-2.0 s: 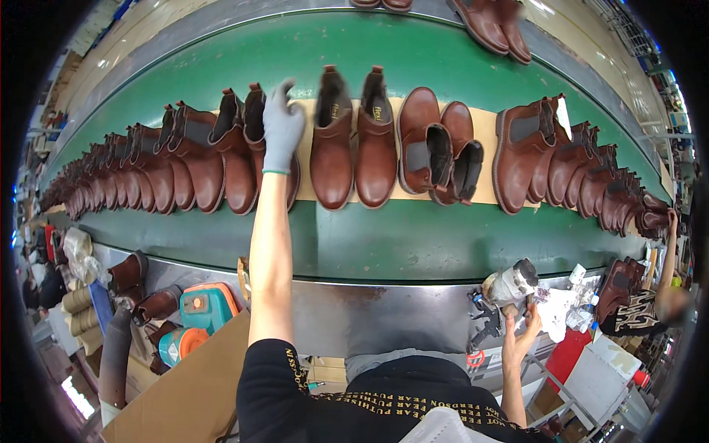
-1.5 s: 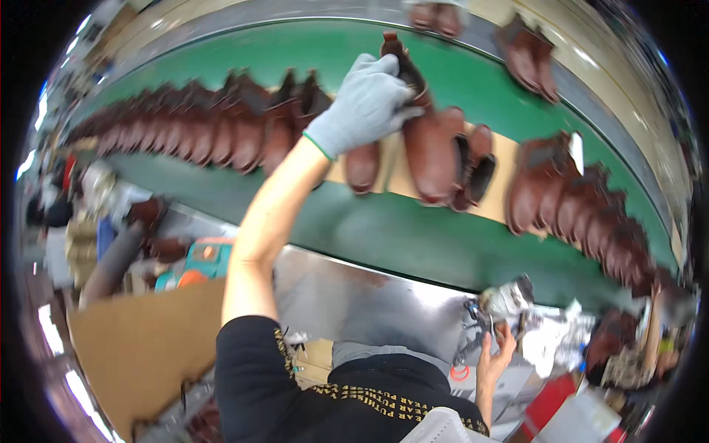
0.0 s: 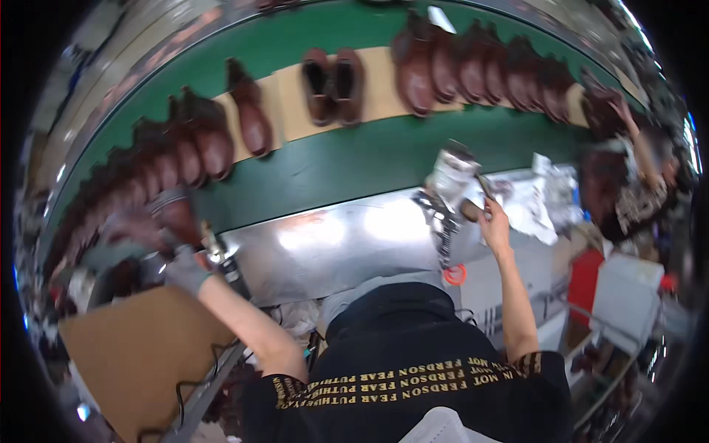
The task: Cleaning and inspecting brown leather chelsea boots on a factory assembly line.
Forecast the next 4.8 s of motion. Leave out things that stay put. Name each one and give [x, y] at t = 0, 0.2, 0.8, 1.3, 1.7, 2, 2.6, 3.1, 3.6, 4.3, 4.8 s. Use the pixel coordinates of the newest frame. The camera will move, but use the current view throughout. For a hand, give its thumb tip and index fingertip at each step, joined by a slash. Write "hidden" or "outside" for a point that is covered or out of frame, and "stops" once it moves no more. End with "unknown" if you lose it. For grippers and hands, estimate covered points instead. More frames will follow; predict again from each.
brown leather chelsea boot: [164, 221] [223, 222] [311, 247] [287, 269] [292, 263] [293, 261] [270, 187] [263, 97] [266, 107] [266, 89] [266, 89]
tan rubber cleaning block: [470, 209] [473, 213] [366, 231] [307, 219] [323, 229] [326, 246] [393, 245] [449, 246] [474, 221] [460, 212] [460, 212]
left hand: [182, 231]/[172, 245] [209, 252]/[211, 241] [300, 263]/[310, 251] [245, 286]/[259, 274] [252, 285]/[274, 272] [253, 281]/[274, 268] [256, 214]/[253, 194] [232, 111]/[237, 105] [250, 103]/[248, 97] [327, 119]/[309, 112] [340, 110]/[336, 110]
right hand: [479, 218]/[487, 203] [473, 222]/[480, 208] [368, 231]/[370, 217] [310, 223]/[311, 204] [323, 237]/[324, 220] [326, 253]/[323, 234] [392, 252]/[395, 234] [443, 255]/[452, 238] [474, 227]/[483, 212] [464, 248]/[467, 225] [427, 244]/[429, 236]

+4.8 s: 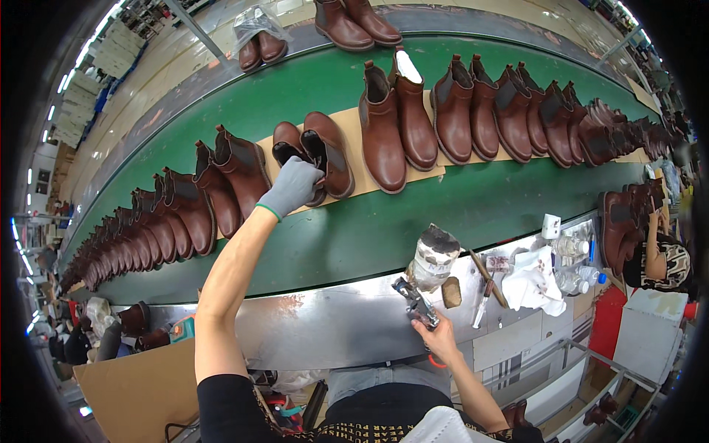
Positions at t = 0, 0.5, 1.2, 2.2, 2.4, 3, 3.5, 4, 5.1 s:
pair of brown boots with white paper insert: [395, 124] [395, 124] [369, 142] [379, 80] [384, 124] [378, 123] stops
pair of brown chelsea boots: [465, 113] [465, 113] [465, 113] [458, 124] [447, 121] stops
pair of brown chelsea boots: [521, 115] [521, 115] [521, 115] [521, 115] [519, 118] [528, 65] [512, 128] stops
pair of brown chelsea boots: [562, 125] [562, 125] [562, 125] [562, 125] [562, 125] [562, 125] [560, 128] [565, 85] [553, 135]
left hand: [318, 184]/[314, 184] [320, 191]/[321, 185] [379, 95]/[349, 95] [393, 90]/[396, 68] [391, 137]/[399, 125] [492, 156]/[509, 130] [508, 144]/[505, 134] [560, 150]/[564, 142] [544, 300]/[554, 262]
right hand: [415, 323]/[420, 313] [421, 320]/[423, 313] [450, 111]/[473, 82] [488, 111]/[479, 109] [499, 79]/[510, 77] [563, 90]/[561, 84] [567, 100]/[573, 97] [591, 91]/[590, 85] [546, 297]/[548, 290]

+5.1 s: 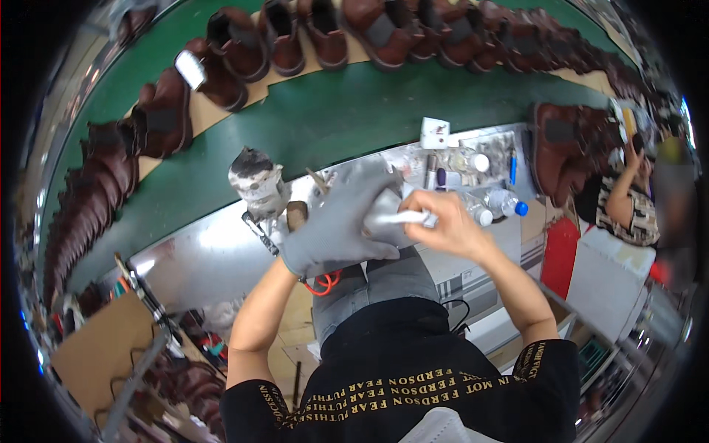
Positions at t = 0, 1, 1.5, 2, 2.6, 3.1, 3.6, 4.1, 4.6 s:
white cloth: [393, 216] [439, 263] [464, 251] [343, 159] [252, 80] [302, 103] [394, 183] stops
clear plastic bottle with white cap: [474, 210] [491, 224] [478, 208] stops
syringe of brown dye: [337, 226] [337, 226] [337, 226] [337, 226] [337, 226] [337, 226] [340, 228] [198, 116] [221, 54]
stained white sponge: [341, 183] [341, 183] [341, 183] [341, 183] [341, 183] [341, 183] [341, 183] [211, 106] [241, 105]
left hand: [391, 233]/[401, 181] [416, 283]/[421, 264] [192, 111]/[172, 105] [233, 60]/[226, 54] [229, 60]/[232, 56] [218, 68]/[216, 62] [224, 89]/[220, 83] [173, 85]/[173, 72] [199, 82]/[208, 58]
right hand: [410, 228]/[412, 218] [449, 265]/[465, 251] [497, 222]/[498, 207] [320, 108]/[323, 79] [240, 52]/[240, 53] [313, 61]/[312, 56] [339, 242]/[363, 235] [225, 148]/[212, 108] [228, 64]/[229, 45]

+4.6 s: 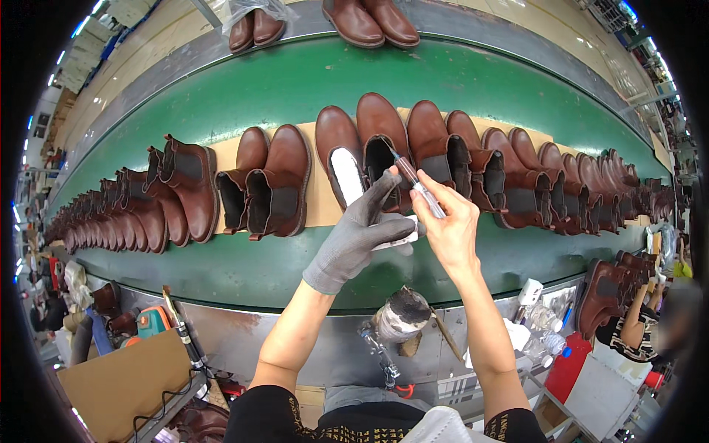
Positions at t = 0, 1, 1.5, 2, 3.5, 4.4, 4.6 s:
white cloth: [504, 341] [504, 341] [504, 341] [504, 341] [534, 403] [542, 385] [570, 393]
clear plastic bottle with white cap: [537, 352] [537, 352] [537, 352] [537, 352] [537, 352] [542, 346] [566, 360]
syringe of brown dye: [417, 183] [406, 180] [392, 290] [459, 338] [457, 330] stops
stained white sponge: [399, 231] [388, 231] [359, 229] [454, 299] [481, 304] stops
left hand: [407, 224]/[395, 174] [396, 224]/[390, 174] [340, 214]/[356, 208] [424, 240]/[433, 223] [538, 220]/[547, 203] [532, 205]/[531, 200] [528, 209]/[529, 202]
right hand: [418, 197]/[423, 173] [407, 193]/[414, 170] [399, 312]/[410, 280] [459, 356]/[472, 340] [538, 383]/[550, 360] [535, 365]/[533, 349] [559, 390]/[559, 372]

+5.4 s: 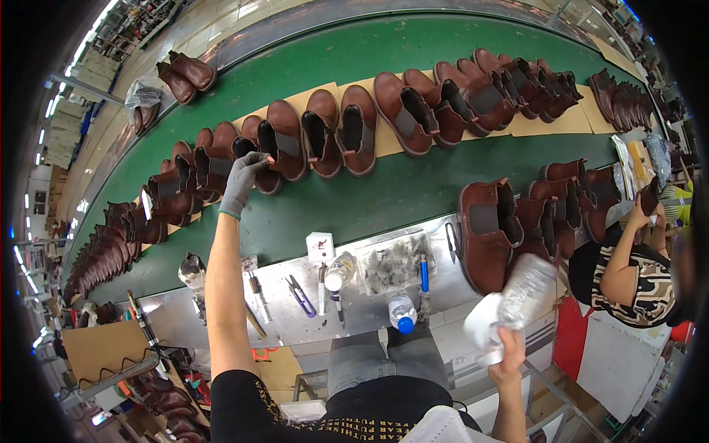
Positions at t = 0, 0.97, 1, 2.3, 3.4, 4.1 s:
white cloth: [485, 327] [427, 346] [408, 345] [400, 187] [408, 208] [426, 261]
clear plastic bottle with white cap: [524, 292] [453, 286] stops
syringe of brown dye: [258, 295] [246, 290] [242, 295] [380, 142] [377, 161] [390, 208]
stained white sponge: [249, 264] [249, 264] [229, 273] [363, 169] [322, 147] [360, 159]
left hand: [264, 160]/[269, 159] [262, 295]/[251, 297] [256, 298]/[247, 299] [383, 173]/[368, 137] [328, 159]/[324, 149] [338, 186]/[334, 172]
right hand: [496, 344]/[501, 331] [445, 320]/[428, 283] [422, 321]/[401, 286] [406, 177]/[388, 140] [419, 214]/[393, 168] [419, 274]/[399, 215]

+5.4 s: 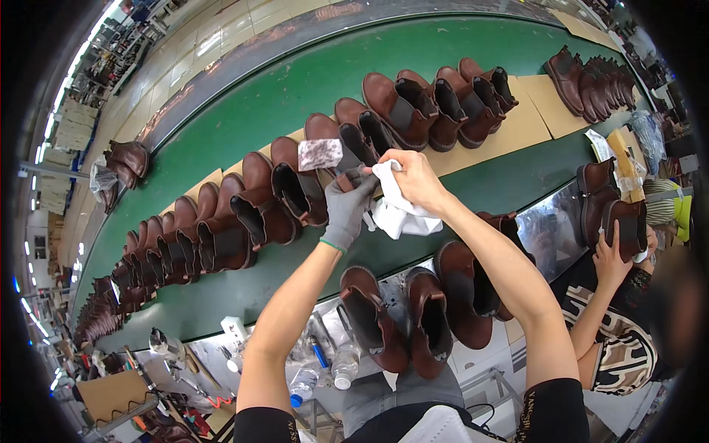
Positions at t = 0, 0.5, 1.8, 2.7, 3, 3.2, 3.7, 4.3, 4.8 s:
white cloth: [400, 207] [398, 205] [396, 207] [531, 198] [517, 142] [533, 121] [489, 97] [518, 358] [300, 367]
syringe of brown dye: [357, 199] [356, 196] [346, 192] [376, 189] [342, 215] [320, 236] [294, 272] [164, 403] [191, 441]
stained white sponge: [320, 154] [321, 155] [313, 160] [337, 119] [287, 146] [256, 177] [222, 226] [128, 397] [155, 421]
brown leather chelsea boot: [490, 89] [490, 89] [490, 89] [490, 89] [490, 89] [498, 93] [501, 141] [438, 216] hidden
left hand: [374, 178]/[370, 171] [369, 180]/[367, 172] [361, 182]/[359, 174] [391, 154]/[390, 146] [350, 176]/[351, 169] [323, 198]/[324, 189] [292, 233]/[292, 223] [161, 386]/[161, 369] [178, 430]/[172, 418]
right hand: [385, 170]/[383, 172] [381, 172]/[382, 173] [368, 170]/[368, 176] [539, 163]/[536, 150] [513, 118]/[504, 95] [523, 93]/[517, 89] [512, 69]/[515, 74] [616, 197]/[597, 212] [263, 331]/[266, 322]

